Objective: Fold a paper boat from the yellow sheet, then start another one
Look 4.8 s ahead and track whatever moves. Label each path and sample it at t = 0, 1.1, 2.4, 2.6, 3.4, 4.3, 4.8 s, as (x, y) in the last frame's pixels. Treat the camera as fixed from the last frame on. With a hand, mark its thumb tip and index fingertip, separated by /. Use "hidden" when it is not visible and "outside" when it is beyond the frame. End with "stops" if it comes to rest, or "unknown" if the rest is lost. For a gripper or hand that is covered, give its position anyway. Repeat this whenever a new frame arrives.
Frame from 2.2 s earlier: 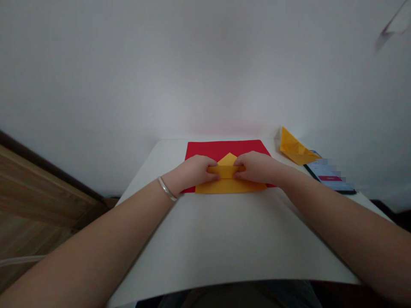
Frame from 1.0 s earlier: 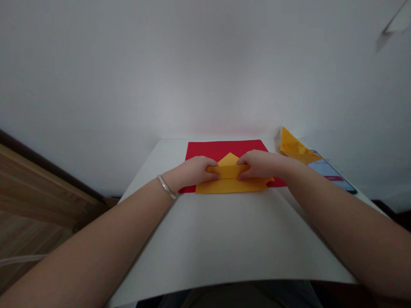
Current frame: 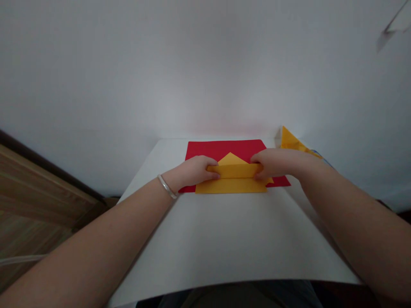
left hand: (220, 176)/(216, 176) (209, 179)/(205, 177) (227, 173)/(231, 156) (225, 174)/(230, 155) (227, 182)/(239, 171) (229, 185)/(242, 175) (228, 185)/(242, 175)
right hand: (258, 177)/(254, 172) (237, 177)/(238, 174) (232, 174)/(226, 164) (239, 175)/(236, 161) (251, 174)/(254, 168) (266, 176)/(271, 174) (270, 174)/(269, 170)

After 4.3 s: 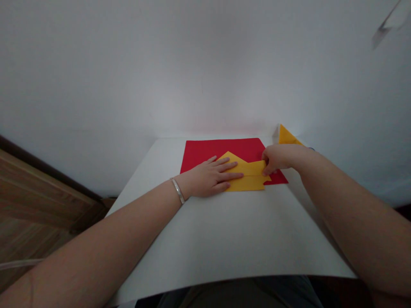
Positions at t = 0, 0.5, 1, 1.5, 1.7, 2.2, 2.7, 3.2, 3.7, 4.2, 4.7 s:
left hand: (230, 184)/(243, 175) (229, 184)/(242, 175) (231, 185)/(244, 174) (220, 179)/(224, 182) (226, 171)/(225, 176) (227, 176)/(228, 155) (217, 179)/(220, 159) (205, 179)/(210, 157) (209, 175)/(215, 161) (225, 168)/(220, 158) (229, 172)/(222, 157)
right hand: (265, 175)/(270, 173) (270, 173)/(269, 169) (243, 177)/(251, 174) (240, 175)/(253, 174) (231, 173)/(249, 168) (230, 177)/(248, 170) (249, 178)/(265, 174) (266, 177)/(273, 173) (266, 172)/(270, 173) (247, 168)/(260, 166) (241, 171)/(247, 157)

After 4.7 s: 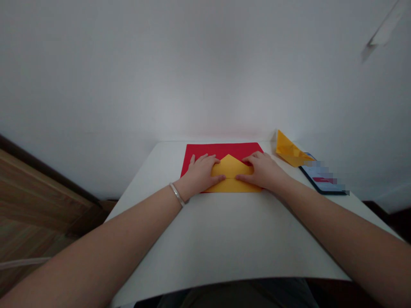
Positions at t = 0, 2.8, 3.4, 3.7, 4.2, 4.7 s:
left hand: (225, 177)/(219, 163) (218, 167)/(210, 140) (215, 165)/(217, 156) (209, 167)/(219, 163) (221, 181)/(223, 173) (222, 185)/(230, 170)
right hand: (236, 176)/(243, 163) (249, 156)/(250, 150) unknown

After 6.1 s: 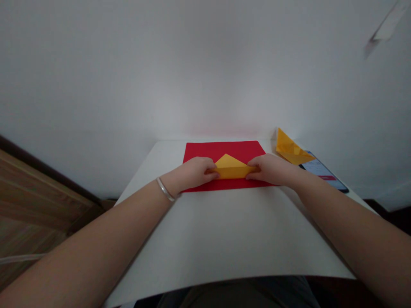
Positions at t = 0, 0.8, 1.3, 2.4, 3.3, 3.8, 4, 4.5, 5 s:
left hand: (219, 175)/(213, 178) (219, 174)/(214, 174) (213, 178)/(212, 176) (203, 181)/(214, 170) (224, 175)/(233, 157) (225, 178)/(230, 158) (224, 179)/(232, 160) (224, 181)/(234, 165) (224, 181)/(233, 167)
right hand: (248, 177)/(252, 177) (231, 175)/(236, 172) (231, 174)/(236, 172) (230, 176)/(236, 174) (226, 172)/(229, 169) (238, 174)/(240, 167) (241, 173)/(247, 170) (250, 174)/(255, 170) (259, 176)/(267, 175)

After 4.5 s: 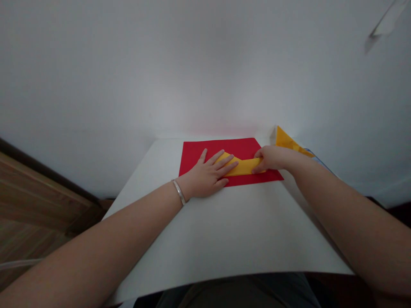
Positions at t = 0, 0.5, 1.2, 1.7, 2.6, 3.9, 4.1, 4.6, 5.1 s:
left hand: (228, 180)/(238, 164) (229, 180)/(236, 166) (229, 181)/(239, 170) (229, 182)/(240, 174) (226, 181)/(234, 179) unknown
right hand: (254, 172)/(259, 169) (262, 174)/(270, 174) (258, 175)/(269, 173) (261, 171)/(264, 171) (247, 175)/(259, 171) (264, 174)/(269, 172) (257, 163)/(263, 166) (246, 164)/(248, 161) (246, 160)/(248, 165)

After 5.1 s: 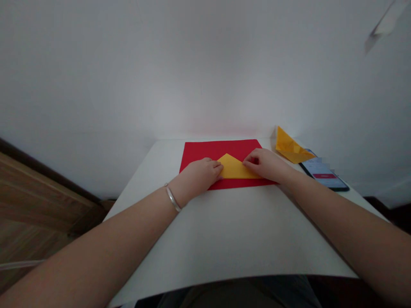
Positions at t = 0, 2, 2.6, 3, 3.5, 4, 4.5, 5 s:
partly folded yellow paper sheet: (231, 169) (220, 163) (224, 163) (235, 163) stops
left hand: (223, 177)/(222, 171) (220, 163)/(215, 141) (226, 167)/(227, 154) (233, 177)/(236, 172) (228, 187)/(233, 178) (222, 181)/(226, 180) (218, 180)/(222, 179) (223, 176)/(220, 177)
right hand: (244, 162)/(246, 167) (240, 174)/(221, 164) (231, 179)/(227, 178) (235, 177)/(235, 176) (237, 178)/(236, 177) (237, 182)/(234, 180) (233, 182)/(237, 179) (231, 183)/(231, 181)

